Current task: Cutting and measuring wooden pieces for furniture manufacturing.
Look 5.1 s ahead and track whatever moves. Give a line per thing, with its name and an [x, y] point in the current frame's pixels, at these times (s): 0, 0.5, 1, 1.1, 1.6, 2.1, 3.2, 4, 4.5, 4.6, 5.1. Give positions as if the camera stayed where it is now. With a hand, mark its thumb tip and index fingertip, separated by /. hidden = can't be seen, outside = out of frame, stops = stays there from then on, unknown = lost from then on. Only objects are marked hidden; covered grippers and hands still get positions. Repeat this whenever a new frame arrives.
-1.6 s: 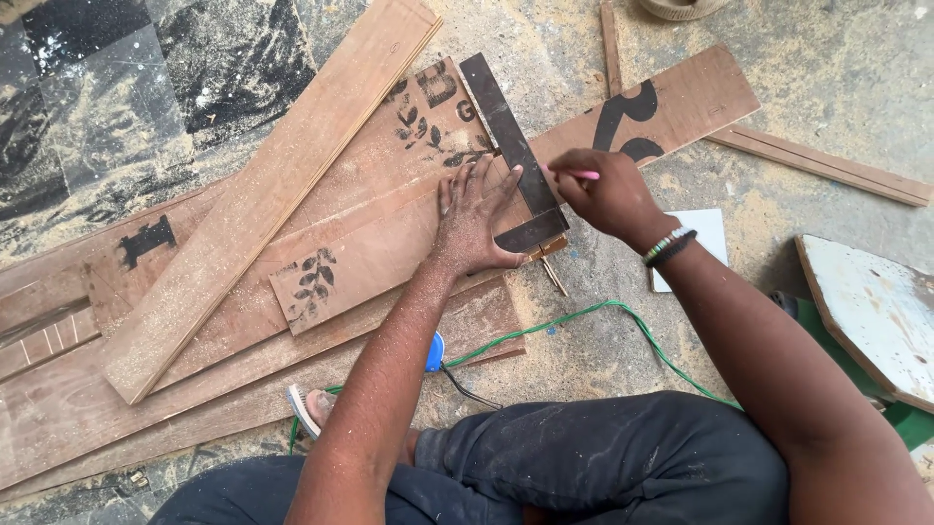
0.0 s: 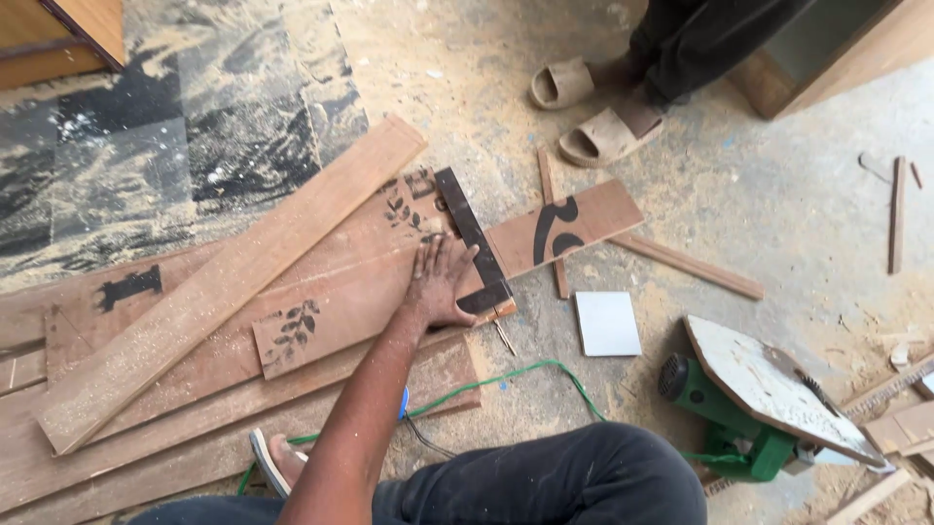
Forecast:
green circular saw: [759, 405] [759, 405] [759, 376] [753, 345] [618, 283] [585, 279] [583, 273] stops
left hand: [473, 325]/[473, 245] [468, 319]/[465, 242] [470, 323]/[467, 246] [472, 318]/[468, 241] [475, 335]/[480, 256] [484, 337]/[486, 260] stops

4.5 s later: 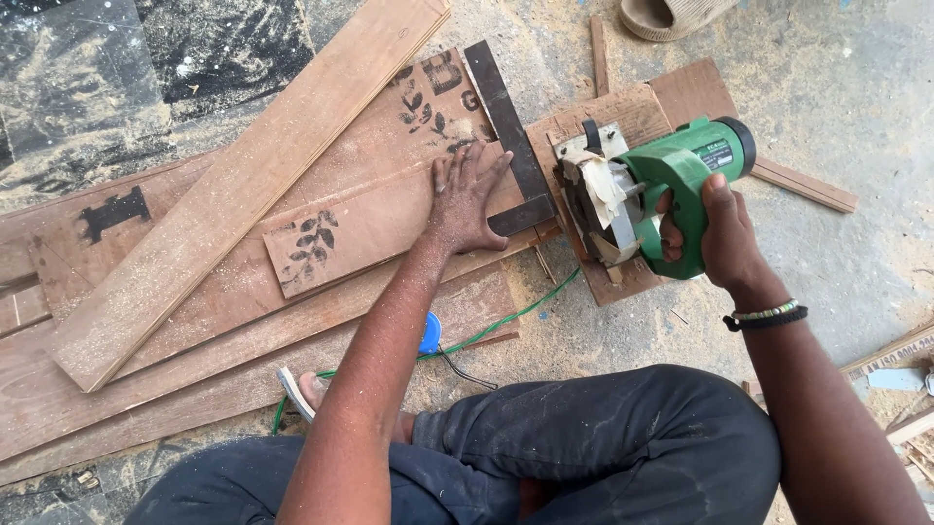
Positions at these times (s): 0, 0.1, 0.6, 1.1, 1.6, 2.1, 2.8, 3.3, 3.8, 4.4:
green circular saw: [642, 190] [642, 192] [640, 187] [634, 182] [629, 176] [626, 171] [623, 160] [621, 150] [616, 135] [610, 118]
right hand: [716, 171]/[663, 209] [722, 175]/[664, 211] [720, 171]/[661, 207] [716, 163]/[659, 203] [712, 157]/[656, 198] [712, 153]/[655, 191] [714, 139]/[654, 178] [711, 126]/[652, 166] [707, 108]/[648, 153] [701, 86]/[643, 133]

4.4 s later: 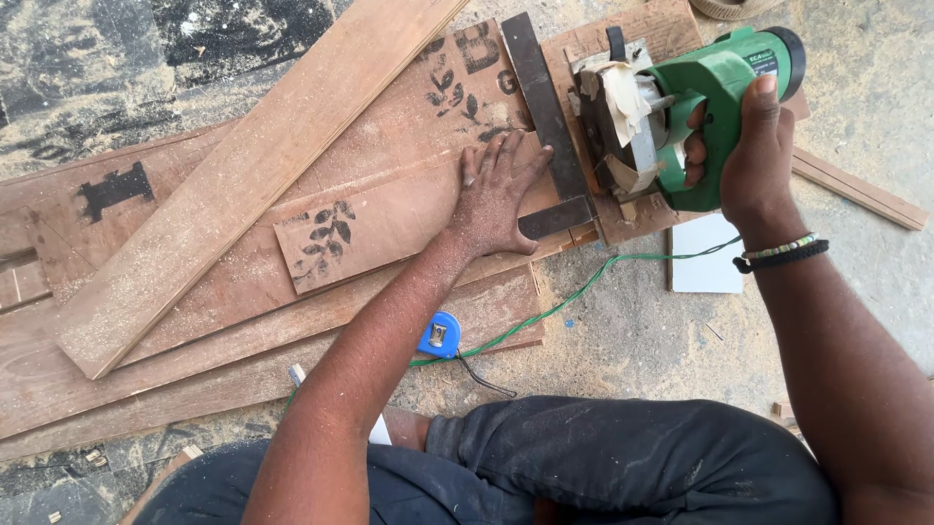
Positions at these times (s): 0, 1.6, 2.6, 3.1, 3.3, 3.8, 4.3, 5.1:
green circular saw: [674, 114] [891, 393] hidden hidden hidden hidden [838, 372] [838, 372]
black metal try square: [546, 124] [534, 107] [676, 289] stops
white-faced L-shaped plywood piece: hidden outside outside outside outside outside [537, 380] [402, 375]
brown L-shaped plywood piece with printed text: hidden hidden hidden hidden hidden [80, 429] [533, 351] [410, 295]
left hand: [528, 254]/[546, 149] [519, 222]/[527, 199] outside/[93, 517] outside outside outside/[64, 462] [518, 412]/[509, 399] [398, 382]/[309, 301]
right hand: [780, 77]/[698, 125] [827, 381]/[807, 361] unknown

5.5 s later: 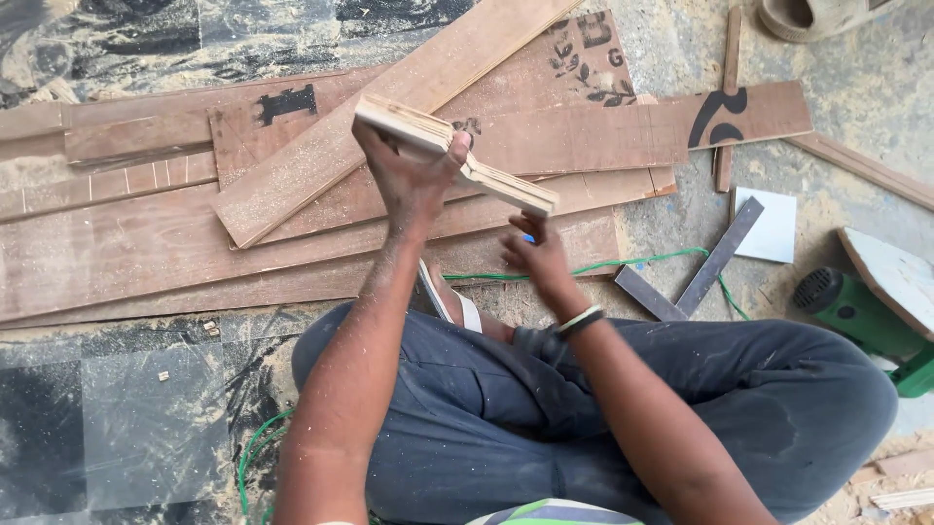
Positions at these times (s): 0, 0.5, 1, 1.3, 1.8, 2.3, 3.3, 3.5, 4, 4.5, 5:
plywood plank with leaf print: [569, 140] [555, 151] [670, 118] [699, 96] [621, 71] [611, 71] [606, 77] [609, 76] [615, 76] [604, 80] [606, 80]
white-faced L-shaped plywood piece: [455, 157] [443, 171] [469, 148] [479, 142] [533, 174] stops
brown L-shaped plywood piece with printed text: [461, 149] [449, 166] [455, 150] [463, 147] [438, 198] [445, 193] [433, 196] stops
left hand: [457, 137]/[368, 110] [469, 170]/[395, 80] [484, 160]/[422, 43] [491, 164]/[442, 48] [463, 185]/[434, 65] [463, 175]/[411, 53] [453, 178]/[411, 57] [454, 179]/[417, 63] [456, 176]/[410, 54] [448, 123]/[421, 85] [461, 126]/[427, 75]
right hand: [518, 229]/[528, 211] [553, 198]/[551, 115] [711, 196]/[728, 113] [746, 193]/[762, 91] [692, 138]/[666, 38] [684, 130]/[658, 41] [681, 147]/[655, 55] [687, 146]/[658, 55] [691, 145]/[662, 54] stops

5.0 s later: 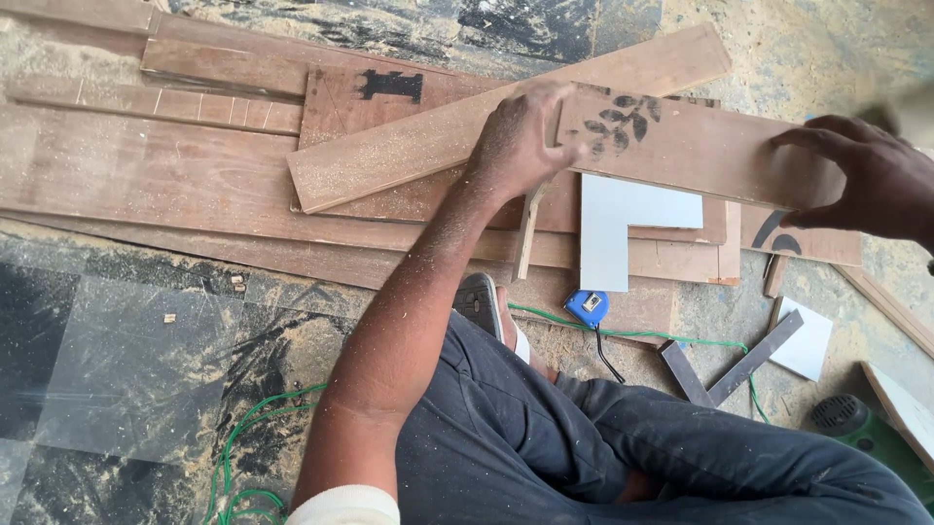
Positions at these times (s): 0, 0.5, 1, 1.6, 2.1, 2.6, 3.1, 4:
plywood plank with leaf print: [708, 149] [684, 150] [677, 147] [685, 141] [687, 130] [668, 129] [680, 130] [625, 120]
white-faced L-shaped plywood piece: [619, 214] [619, 214] [619, 214] [648, 207] [776, 205] [793, 209] [771, 212] [770, 222]
brown L-shaped plywood piece with printed text: [534, 204] [541, 240] [563, 229] [580, 227] [578, 226] [584, 222] [560, 229] [549, 202]
left hand: [587, 146]/[568, 89] [608, 196]/[628, 84] [602, 186]/[620, 87] [604, 175]/[629, 88] [602, 176]/[626, 82] [595, 175]/[620, 87] [584, 172]/[605, 83] [570, 148]/[584, 46]
right hand: [785, 230]/[784, 140] [788, 221]/[783, 128] [818, 202]/[855, 131] [600, 271]/[642, 257] [731, 269]/[757, 258] [749, 272]/[773, 262] [736, 260]/[767, 254] [858, 130]/[881, 93]

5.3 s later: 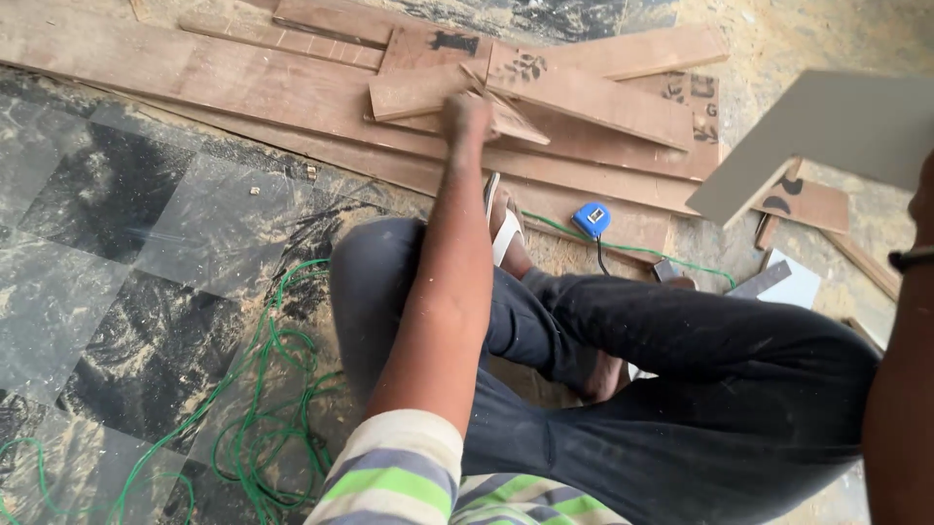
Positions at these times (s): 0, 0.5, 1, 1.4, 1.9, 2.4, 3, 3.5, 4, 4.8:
plywood plank with leaf print: [591, 99] [591, 99] [591, 99] [591, 99] [591, 99] [591, 99] [497, 114] [451, 108] [398, 101] [22, 183]
white-faced L-shaped plywood piece: hidden hidden [449, 110] [377, 204] [205, 211] [227, 233] [168, 273] [178, 257] [212, 239] [213, 249]
brown L-shaped plywood piece with printed text: [501, 111] [321, 111] [97, 170] [85, 195] [126, 212] [52, 223] stops
left hand: [496, 122]/[475, 119] [287, 129]/[281, 132] [31, 205]/[26, 210] [49, 268]/[42, 265] [99, 292]/[82, 283] [168, 251]/[112, 222] [142, 255]/[130, 258] [160, 245]/[139, 252] [189, 236]/[178, 239] [176, 241]/[166, 237]

